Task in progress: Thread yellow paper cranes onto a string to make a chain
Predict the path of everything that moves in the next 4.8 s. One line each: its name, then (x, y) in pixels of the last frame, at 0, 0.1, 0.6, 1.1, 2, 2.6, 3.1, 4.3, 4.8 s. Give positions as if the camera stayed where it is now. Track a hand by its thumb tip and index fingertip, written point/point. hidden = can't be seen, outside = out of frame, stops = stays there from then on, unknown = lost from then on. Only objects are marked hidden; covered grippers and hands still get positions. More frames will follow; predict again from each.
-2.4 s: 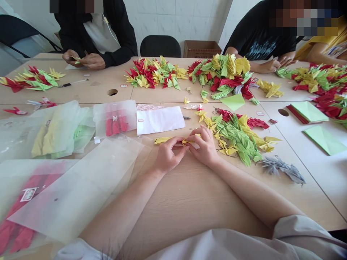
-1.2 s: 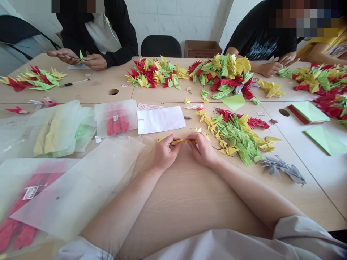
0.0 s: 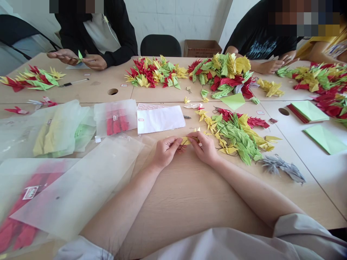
string of yellow paper cranes: (185, 141) (185, 141) (185, 143) (187, 146) (187, 149) (187, 150) (187, 151) (185, 145) (186, 145)
left hand: (184, 140)/(185, 144) (182, 138)/(185, 144) (188, 145)/(187, 145) (187, 147)/(185, 147) (188, 148)/(186, 150) (188, 147)/(186, 150) (188, 146)/(185, 149) (173, 136)/(178, 137) (185, 142)/(183, 145)
right hand: (191, 139)/(188, 138) (191, 140)/(188, 138) (189, 143)/(188, 143) (190, 141)/(189, 146) (187, 146)/(192, 151) (187, 147)/(191, 152) (186, 148)/(189, 153) (188, 140)/(192, 145) (186, 141)/(189, 144)

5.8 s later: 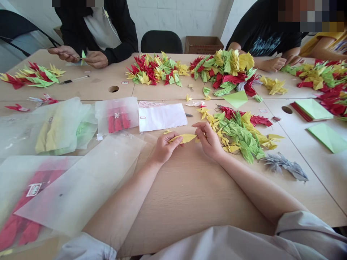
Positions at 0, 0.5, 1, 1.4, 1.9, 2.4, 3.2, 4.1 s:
left hand: (183, 137)/(183, 143) (183, 137)/(183, 145) (185, 138)/(184, 146) (186, 140)/(185, 145) (187, 139)/(186, 145) (188, 141)/(188, 144) (191, 149)/(189, 144) (186, 143)/(185, 138)
right hand: (197, 130)/(193, 127) (187, 145)/(186, 140) (189, 142)/(186, 142) (187, 143)/(188, 143) (187, 140)/(189, 141) (190, 140)/(195, 135) (191, 139)/(196, 134) (189, 142)/(189, 142)

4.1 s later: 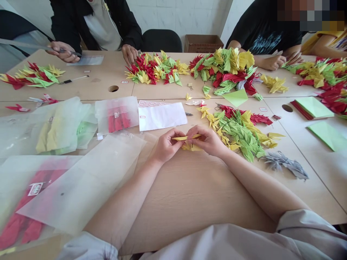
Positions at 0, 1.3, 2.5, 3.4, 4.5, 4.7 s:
left hand: (186, 142)/(185, 137) (186, 138)/(183, 135) (191, 144)/(186, 139) (189, 140)/(187, 146) (193, 146)/(189, 151) (193, 145)/(189, 152)

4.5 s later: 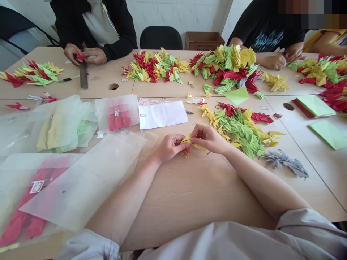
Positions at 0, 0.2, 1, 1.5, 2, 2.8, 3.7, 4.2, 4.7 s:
string of yellow paper cranes: (191, 143) (191, 144) (199, 146) (197, 145) (197, 145) (196, 150) (198, 154) stops
left hand: (193, 144)/(189, 150) (193, 143)/(190, 150) (193, 145)/(190, 149) (189, 142)/(187, 131) (187, 141)/(184, 130) (189, 139)/(188, 140) (194, 148)/(191, 148) (193, 145)/(191, 146) (186, 140)/(189, 145)
right hand: (190, 141)/(194, 139) (190, 141)/(193, 139) (195, 142)/(192, 135) (193, 138)/(190, 135) (191, 134)/(192, 133) (190, 138)/(189, 139) (190, 144)/(195, 149) stops

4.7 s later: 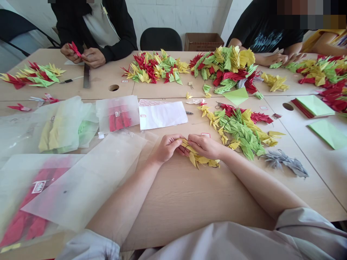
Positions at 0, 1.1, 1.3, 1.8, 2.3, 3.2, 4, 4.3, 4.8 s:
string of yellow paper cranes: (197, 155) (196, 150) (196, 148) (196, 146) (198, 143) (198, 148) stops
left hand: (187, 140)/(189, 145) (189, 138)/(188, 140) (186, 136)/(189, 137) (185, 134)/(186, 136) (177, 131)/(182, 128) (184, 139)/(184, 146) (184, 140)/(186, 147) (189, 143)/(186, 148) (189, 141)/(190, 142)
right hand: (188, 143)/(194, 148) (192, 137)/(193, 139) (192, 136)/(193, 137) (194, 131)/(192, 129) (194, 134)/(191, 129) (190, 141)/(190, 141) (189, 143)/(188, 142) (190, 138)/(191, 136) (190, 139)/(191, 139)

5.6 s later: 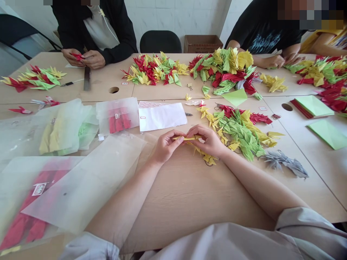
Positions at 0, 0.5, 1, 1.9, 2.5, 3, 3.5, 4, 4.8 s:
string of yellow paper cranes: (198, 147) (200, 147) (200, 147) (201, 147) (201, 151) (201, 152) (194, 151) (193, 152) (191, 153)
left hand: (186, 139)/(186, 137) (184, 137)/(182, 136) (184, 138)/(183, 136) (176, 132)/(177, 132) (187, 139)/(185, 144) (180, 133)/(179, 139) (188, 138)/(185, 140) (187, 139)/(185, 144) (187, 138)/(184, 144)
right hand: (190, 141)/(187, 138) (195, 138)/(192, 131) (192, 141)/(188, 136) (193, 134)/(193, 132) (190, 137)/(189, 135) (188, 141)/(192, 143) (188, 139)/(191, 137) (187, 142)/(190, 134) (189, 142)/(189, 137)

